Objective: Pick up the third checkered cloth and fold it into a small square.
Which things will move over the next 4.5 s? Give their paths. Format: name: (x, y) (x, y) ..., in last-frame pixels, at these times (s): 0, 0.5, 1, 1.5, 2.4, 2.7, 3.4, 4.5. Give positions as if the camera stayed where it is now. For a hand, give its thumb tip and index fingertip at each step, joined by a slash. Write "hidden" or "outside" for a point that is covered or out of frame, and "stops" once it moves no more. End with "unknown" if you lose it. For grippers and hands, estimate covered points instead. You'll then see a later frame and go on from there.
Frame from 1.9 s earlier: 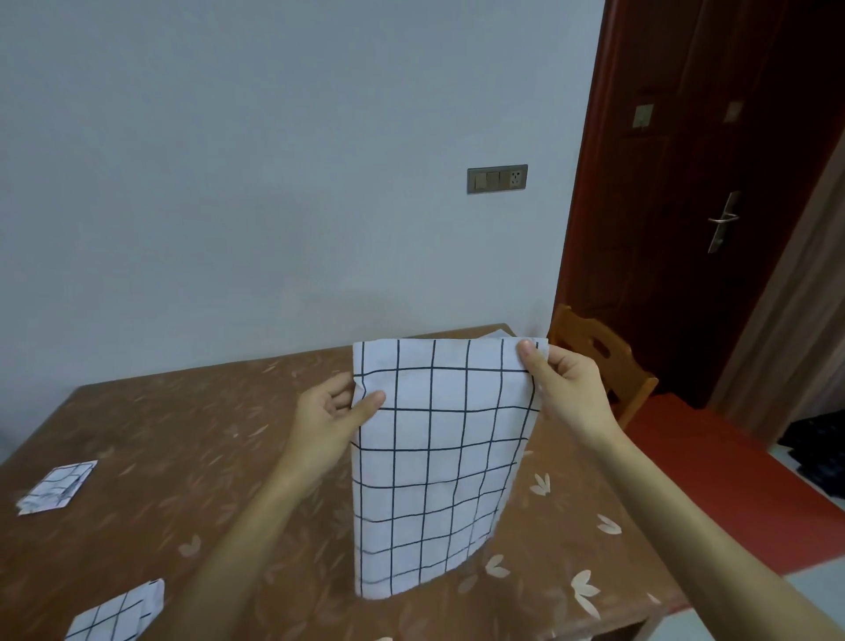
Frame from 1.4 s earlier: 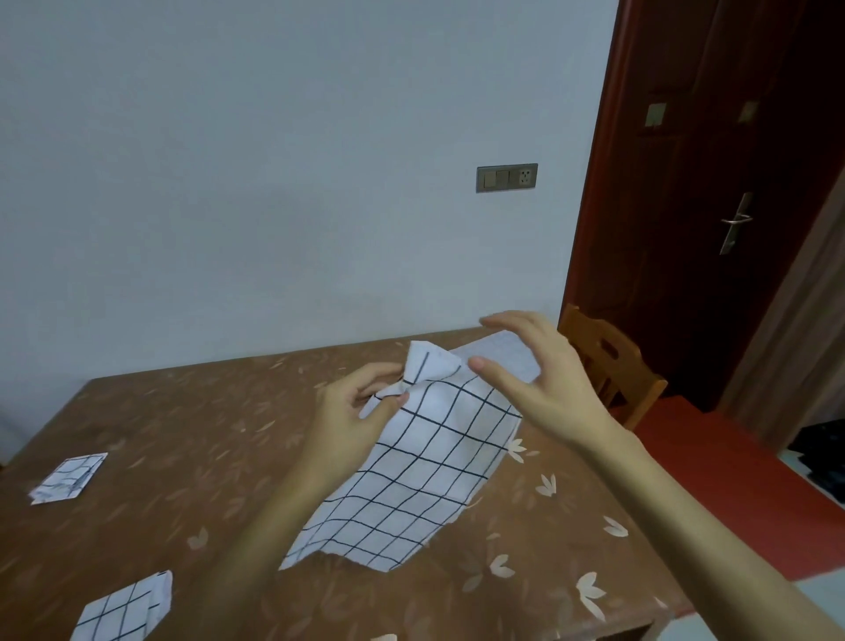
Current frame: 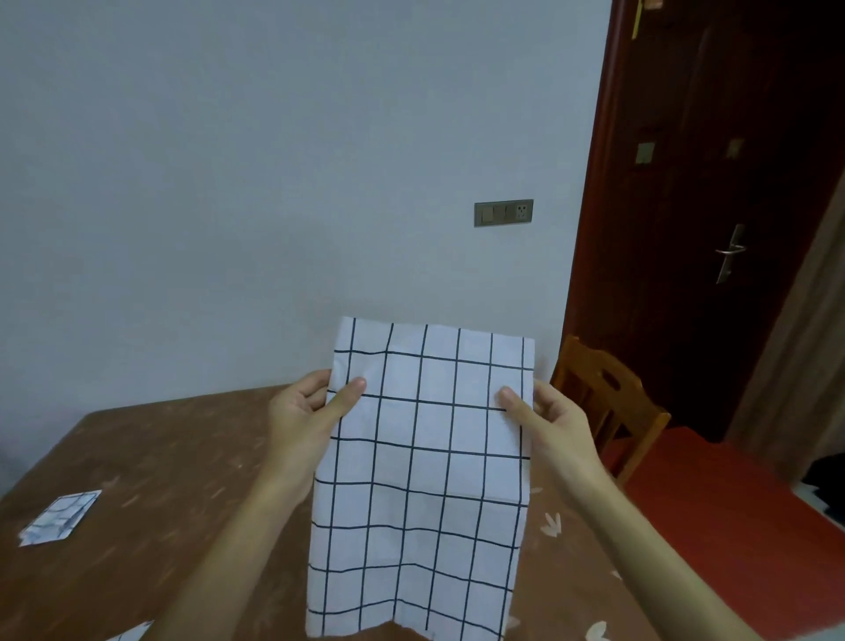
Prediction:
white cloth with black grid: (422, 476) (428, 441) (421, 427) (443, 465) (431, 479) (454, 486) (449, 446) (458, 442)
left hand: (361, 384)/(358, 374) (351, 392)/(352, 378) (340, 388)/(339, 364) (358, 441)/(365, 417) (325, 427)/(325, 417) (338, 406)/(355, 406) (408, 412)/(396, 392) (405, 446)/(391, 423)
right hand: (505, 393)/(495, 393) (518, 359)/(529, 394) (486, 417)/(477, 406) (508, 416)/(497, 401) (513, 428)/(509, 415) (503, 424)/(502, 383) (503, 426)/(499, 399) (494, 408)/(488, 397)

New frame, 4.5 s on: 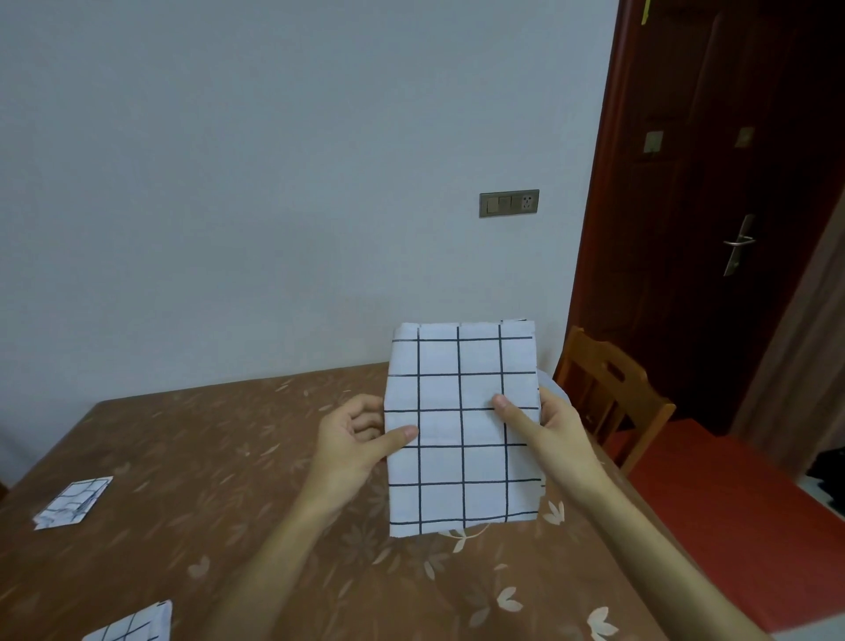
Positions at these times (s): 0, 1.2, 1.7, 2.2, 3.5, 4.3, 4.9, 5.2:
white cloth with black grid: (463, 428) (468, 443) (466, 473) (467, 469) (452, 431) (456, 461) (449, 398) (447, 412)
left hand: (411, 433)/(397, 410) (395, 393)/(417, 396) (369, 400)/(390, 411) (409, 420)/(408, 386) (397, 402)/(410, 414) (362, 395)/(403, 425) (422, 437)/(401, 390) (446, 443)/(443, 415)
right hand: (500, 396)/(494, 385) (512, 379)/(493, 380) (524, 380)/(508, 403) (491, 402)/(489, 376) (495, 416)/(479, 411) (489, 405)/(502, 424) (466, 404)/(454, 405) (453, 430)/(453, 403)

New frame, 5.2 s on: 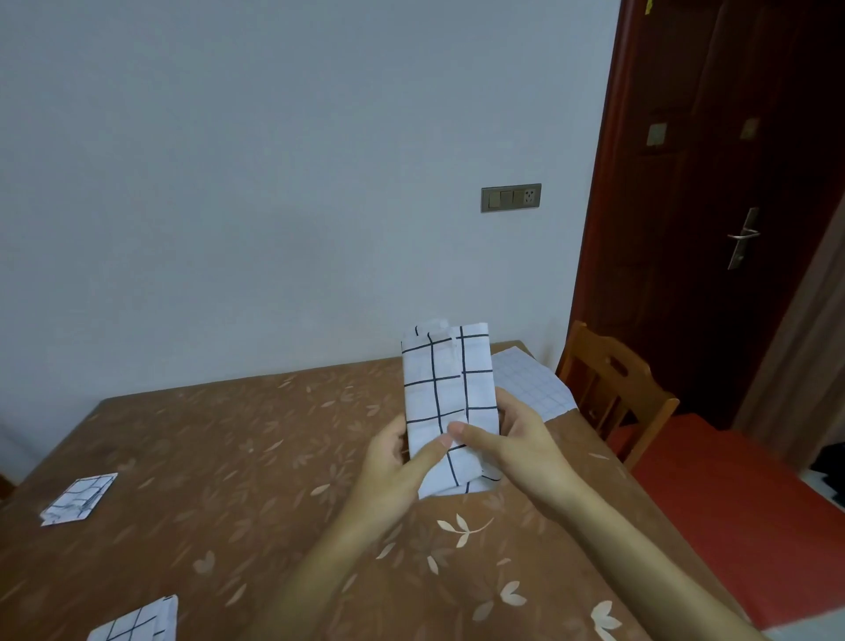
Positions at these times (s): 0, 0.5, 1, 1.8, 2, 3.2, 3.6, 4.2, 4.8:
white cloth with black grid: (450, 407) (432, 393) (446, 400) (461, 441) (459, 446) (429, 433) (437, 472) (462, 602) (467, 604)
left hand: (449, 439)/(446, 410) (419, 410)/(426, 399) (460, 460)/(442, 403) (410, 424)/(433, 440) (413, 417)/(428, 438) (435, 457)/(422, 423) (429, 463)/(449, 488) (440, 608)/(419, 639) (464, 624)/(458, 586)
right hand: (456, 425)/(456, 399) (467, 430)/(475, 383) (467, 412)/(460, 407) (494, 413)/(480, 426) (488, 399)/(482, 435) (457, 444)/(455, 442) (465, 453)/(448, 480) (476, 584)/(477, 596) (474, 629)/(467, 589)

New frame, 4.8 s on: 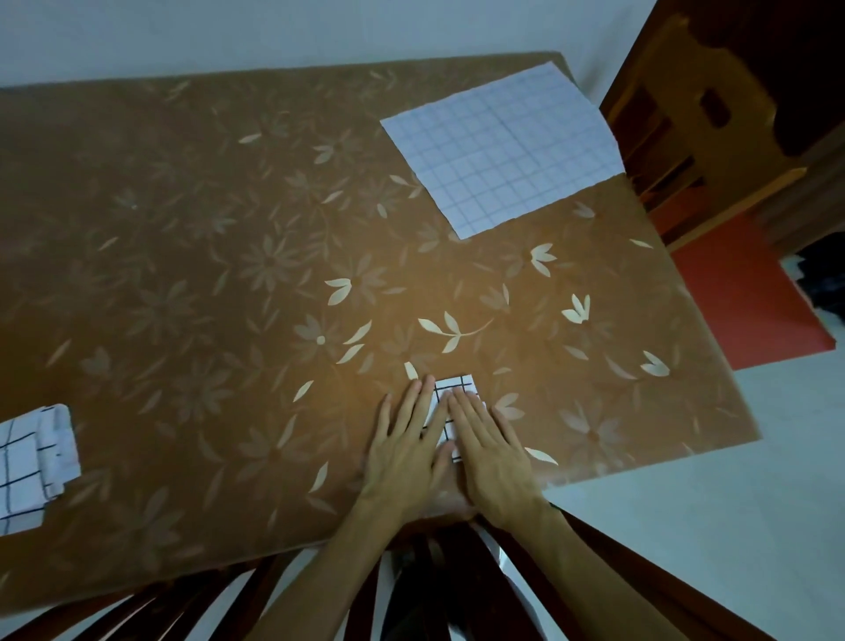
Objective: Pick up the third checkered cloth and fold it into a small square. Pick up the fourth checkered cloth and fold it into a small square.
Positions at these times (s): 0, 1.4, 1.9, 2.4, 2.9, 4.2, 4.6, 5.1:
white checkered cloth with pale reverse side: (503, 148) (503, 148) (503, 148) (503, 148) (503, 148) (503, 148) (513, 143) (527, 152)
left hand: (448, 438)/(442, 396) outside/(771, 456) outside outside (818, 137)/(805, 128) (618, 149)/(594, 163) (558, 162)/(536, 182) (559, 172)/(571, 176)
right hand: (460, 444)/(454, 400) outside outside outside outside (596, 103)/(573, 106) (521, 96)/(501, 91) (506, 101)/(501, 97)

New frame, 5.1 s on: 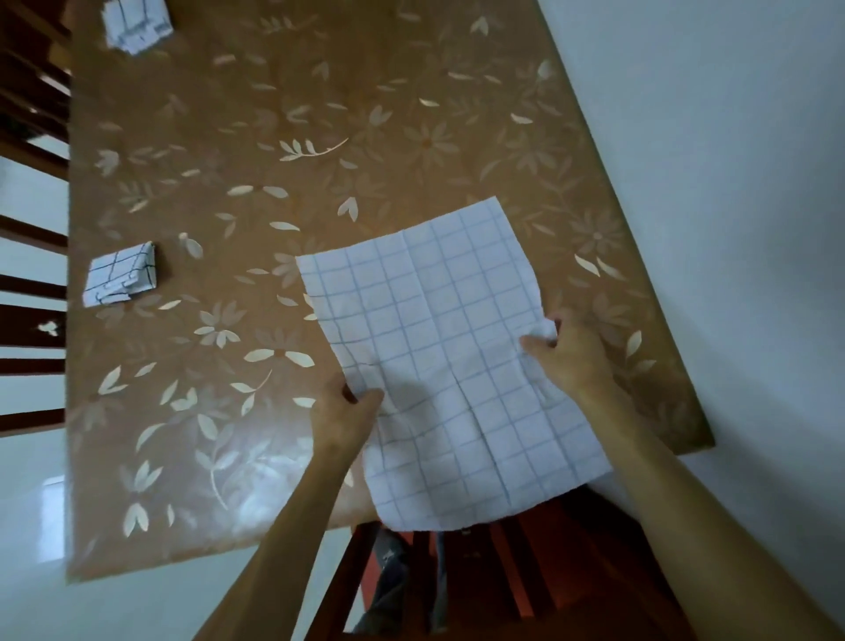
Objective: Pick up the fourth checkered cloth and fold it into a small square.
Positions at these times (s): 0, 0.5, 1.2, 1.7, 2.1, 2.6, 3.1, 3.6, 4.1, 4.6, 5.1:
white checkered cloth with pale reverse side: (446, 367) (399, 394) (343, 463) (255, 417) (258, 440) (252, 457) (237, 384) outside hidden hidden hidden
left hand: (376, 392)/(363, 405) (296, 383)/(303, 399) (171, 400)/(172, 395) outside outside/(71, 351) outside outside unknown
right hand: (523, 334)/(544, 331) (472, 374)/(515, 360) (441, 414)/(440, 405) (414, 430)/(368, 287) (307, 447)/(350, 416) (315, 421)/(339, 402) (453, 400)/(437, 392) unknown

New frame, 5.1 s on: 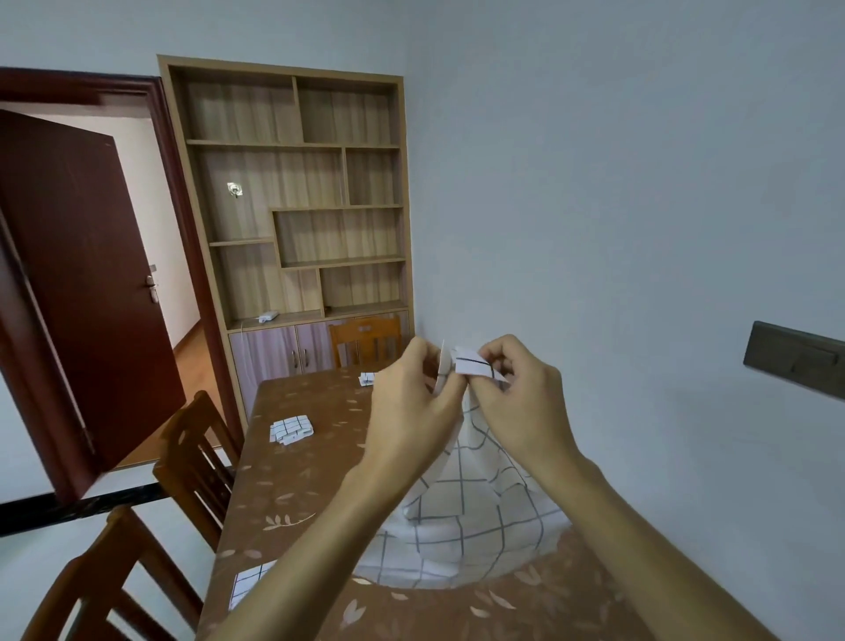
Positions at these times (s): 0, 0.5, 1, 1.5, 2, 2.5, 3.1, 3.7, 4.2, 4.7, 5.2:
white checkered cloth with pale reverse side: (462, 489) (463, 520) (484, 501) (480, 487) (458, 453) (411, 484) (380, 476) (382, 485) (417, 455) (374, 487) (351, 525)
left hand: (461, 358)/(446, 376) (463, 370)/(452, 378) (474, 393)/(481, 370) (439, 394)/(434, 366) (411, 349)/(407, 352) (351, 322)/(354, 324) (310, 301)/(304, 321) (255, 328)/(248, 332) (226, 335)/(219, 341) (260, 313)/(262, 322) (423, 352)/(413, 356)
right hand: (464, 361)/(479, 368) (462, 349)/(462, 406) (497, 372)/(499, 403) (534, 367)/(541, 388) (530, 347)/(534, 329) (438, 478)/(478, 500) (456, 521)/(462, 525) (439, 578)/(457, 595) (510, 487)/(512, 525) (509, 541)/(504, 527) (388, 453)/(420, 394)

